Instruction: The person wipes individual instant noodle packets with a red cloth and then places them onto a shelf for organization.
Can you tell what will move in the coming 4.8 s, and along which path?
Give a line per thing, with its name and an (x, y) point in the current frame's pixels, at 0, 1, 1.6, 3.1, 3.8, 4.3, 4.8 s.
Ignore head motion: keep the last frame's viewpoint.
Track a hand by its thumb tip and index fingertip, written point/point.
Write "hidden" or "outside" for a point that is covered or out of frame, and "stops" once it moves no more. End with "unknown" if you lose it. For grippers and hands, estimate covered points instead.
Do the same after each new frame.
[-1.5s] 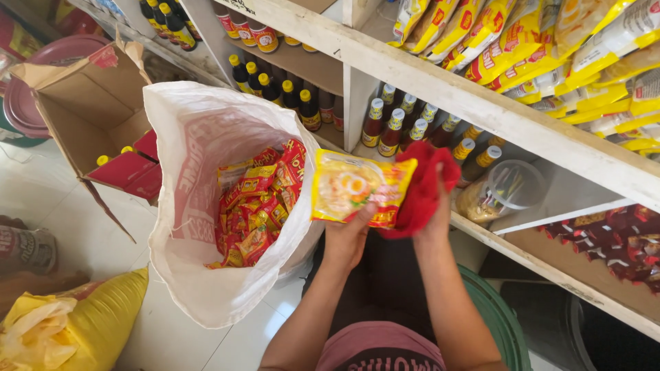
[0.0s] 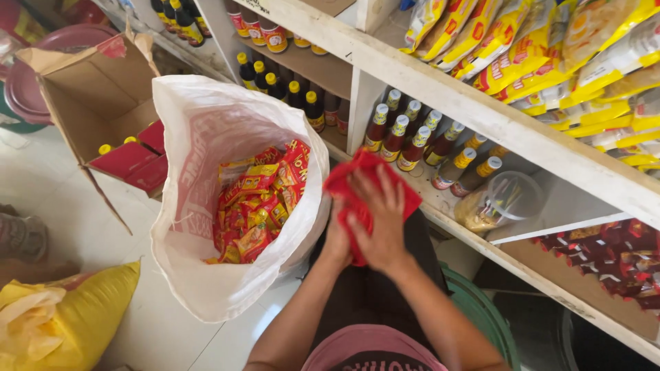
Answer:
red cloth: (371, 201) (396, 208) (457, 171) (386, 208) (431, 211) (367, 214) (366, 209)
yellow instant noodle packet: hidden (361, 199) (362, 201) (342, 179) (315, 176) (381, 157) (405, 172)
left hand: (337, 198)/(355, 184) (361, 194)/(354, 175) (351, 196)/(364, 185) (332, 176)/(334, 162) (311, 183)/(299, 164) (344, 201)/(361, 181) (331, 186)/(337, 173)
right hand: (347, 214)/(351, 179) (394, 168)/(366, 170) (490, 176)/(475, 158) (413, 185)/(380, 168) (474, 197)/(447, 180) (491, 180)/(447, 161) (435, 190)/(403, 184)

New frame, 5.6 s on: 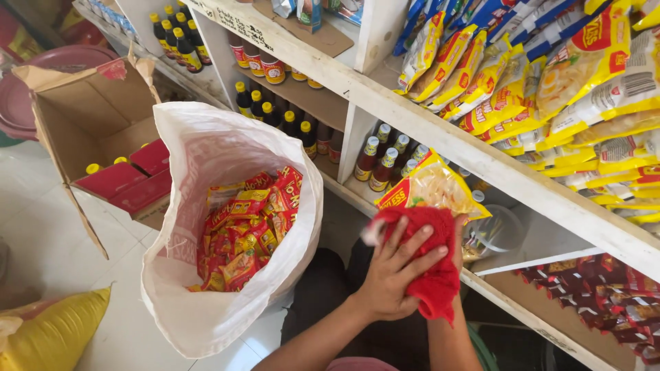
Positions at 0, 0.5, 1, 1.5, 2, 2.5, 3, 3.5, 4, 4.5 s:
red cloth: (425, 256) (367, 213) (358, 208) (405, 222) (357, 212) (372, 215) (368, 230) (367, 239) (407, 262) (333, 196)
yellow instant noodle packet: (433, 194) (433, 211) (420, 218) (434, 213) (377, 244) (388, 263) (393, 243) (402, 210) (413, 194) (391, 208)
left hand: (423, 276)/(433, 237) (396, 224)/(396, 189) (360, 213)/(358, 195) (386, 241)/(393, 180) (361, 226)/(374, 196) (379, 228)/(369, 198) (369, 235)/(366, 202) (379, 248)/(349, 197) (415, 273)/(406, 226) (336, 192)/(339, 183)
right hand: (468, 219)/(422, 203) (474, 220)/(453, 197) (428, 220)/(431, 206) (420, 209)/(431, 196) (390, 226)/(405, 188) (423, 222)/(398, 201) (399, 218)/(401, 217) (404, 231)/(402, 215) (425, 232)/(403, 213) (396, 234)/(392, 210)

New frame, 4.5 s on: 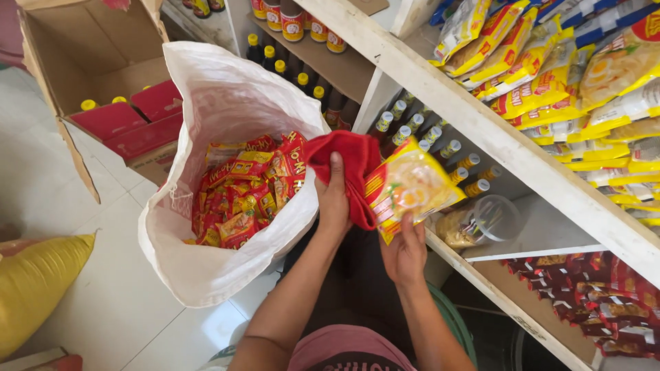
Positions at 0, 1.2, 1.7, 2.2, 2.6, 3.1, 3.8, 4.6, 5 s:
red cloth: (349, 170) (243, 250) (179, 203) (191, 125) (183, 172) (184, 178) (299, 137) (432, 205) (424, 172)
yellow instant noodle packet: (410, 190) (434, 50) hidden hidden hidden hidden (429, 27) stops
yellow instant noodle packet: hidden hidden hidden hidden hidden hidden (316, 86) (449, 194) (428, 216)
left hand: (353, 166)/(355, 158) (263, 242)/(223, 214) (164, 196)/(156, 180) (237, 119)/(226, 105) (218, 144)/(203, 140) (208, 140)/(196, 138) (326, 147)/(327, 128) (430, 233)/(450, 199) (416, 173)/(423, 149)
right hand: (410, 216)/(408, 192) (443, 22)/(456, 1) unknown

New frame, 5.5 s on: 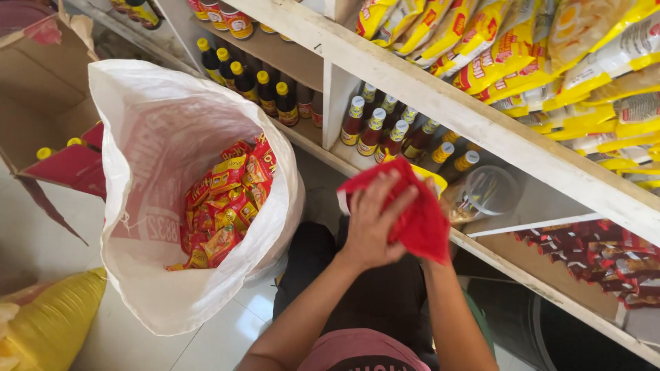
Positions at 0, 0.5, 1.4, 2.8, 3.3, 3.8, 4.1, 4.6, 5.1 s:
red cloth: (404, 208) (409, 188) (416, 222) (374, 246) (383, 201) (395, 189) (419, 250) (396, 214) (411, 195)
yellow instant noodle packet: (423, 188) (399, 216) (423, 172) (389, 213) (425, 193) (409, 226) (420, 187) (446, 194) (432, 201)
left hand: (406, 230)/(404, 183) (405, 210)/(413, 168) (426, 249)/(430, 208) (360, 204)/(383, 199) (390, 238)/(398, 197) (404, 217)/(405, 172) (427, 270)/(430, 231) (382, 231)/(391, 191) (414, 225)/(419, 176)
right hand: (428, 183)/(407, 173) (441, 191)/(421, 164) (470, 180)/(446, 155) (413, 198)/(430, 175) (441, 197)/(414, 181) (432, 213)/(410, 190) (454, 199)/(420, 173) (487, 189)/(472, 154) (451, 203)/(422, 175)

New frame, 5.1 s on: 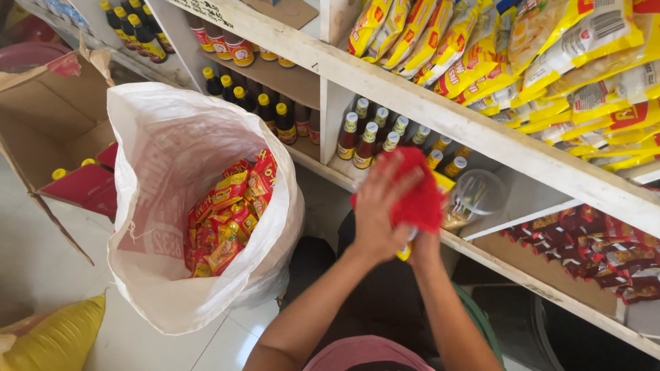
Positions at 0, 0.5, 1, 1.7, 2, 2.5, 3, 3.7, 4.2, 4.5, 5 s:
red cloth: (407, 191) (355, 185) (360, 182) (401, 193) (411, 218) (421, 211) (421, 204) (378, 176) (411, 184) (414, 239) (432, 254)
yellow instant noodle packet: (428, 201) (424, 205) (432, 209) (428, 213) (411, 181) (429, 182) (427, 184) (429, 200) (422, 211) (418, 190) (423, 195)
left hand: (412, 220)/(414, 173) (354, 198)/(354, 159) (363, 196)/(364, 164) (391, 226)/(401, 182) (425, 255)/(443, 215) (428, 242)/(458, 214) (408, 229)/(442, 210) (372, 187)/(380, 151) (402, 213)/(423, 175) (408, 263)/(443, 246) (440, 277)/(459, 261)
right hand: (446, 201)/(418, 178) (446, 196)/(434, 184) (453, 199)/(446, 185) (451, 192)/(429, 180) (453, 190)/(419, 167) (450, 204)/(427, 190) (463, 202)/(436, 172) (478, 179)/(446, 151) (462, 181)/(425, 159) (465, 169)/(408, 156) (481, 181)/(412, 167)

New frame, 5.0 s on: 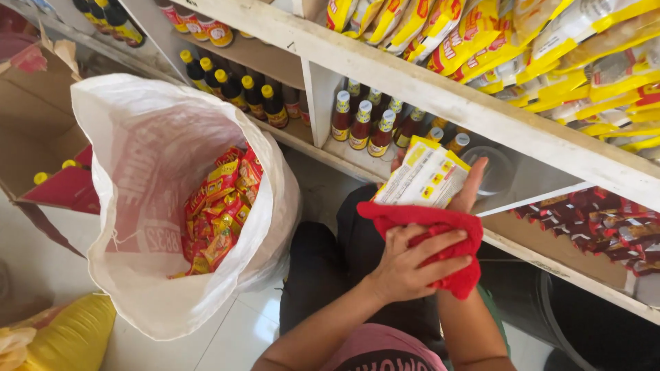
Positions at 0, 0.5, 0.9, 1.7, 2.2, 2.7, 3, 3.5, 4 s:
red cloth: (433, 242) (422, 235) (351, 186) (322, 178) (346, 154) (387, 188) (385, 181) (397, 216) (394, 221)
yellow instant noodle packet: (423, 180) (410, 178) (393, 203) (356, 200) (394, 186) (422, 194) (423, 198) (399, 170) (410, 170)
left hand: (442, 266)/(462, 250) (441, 260)/(436, 237) (353, 174)/(365, 160) (339, 187)/(327, 171) (351, 180)/(335, 145) (382, 212)/(408, 186) (377, 200)/(399, 175) (386, 242)/(416, 221) (388, 245)/(413, 230)
right hand: (485, 163)/(410, 150) (435, 178)/(416, 165) (417, 186)/(415, 167) (360, 235)/(365, 180) (438, 176)/(408, 154) (393, 207)/(397, 189) (405, 204)/(411, 177) (444, 167)/(413, 142) (449, 171)/(413, 161)

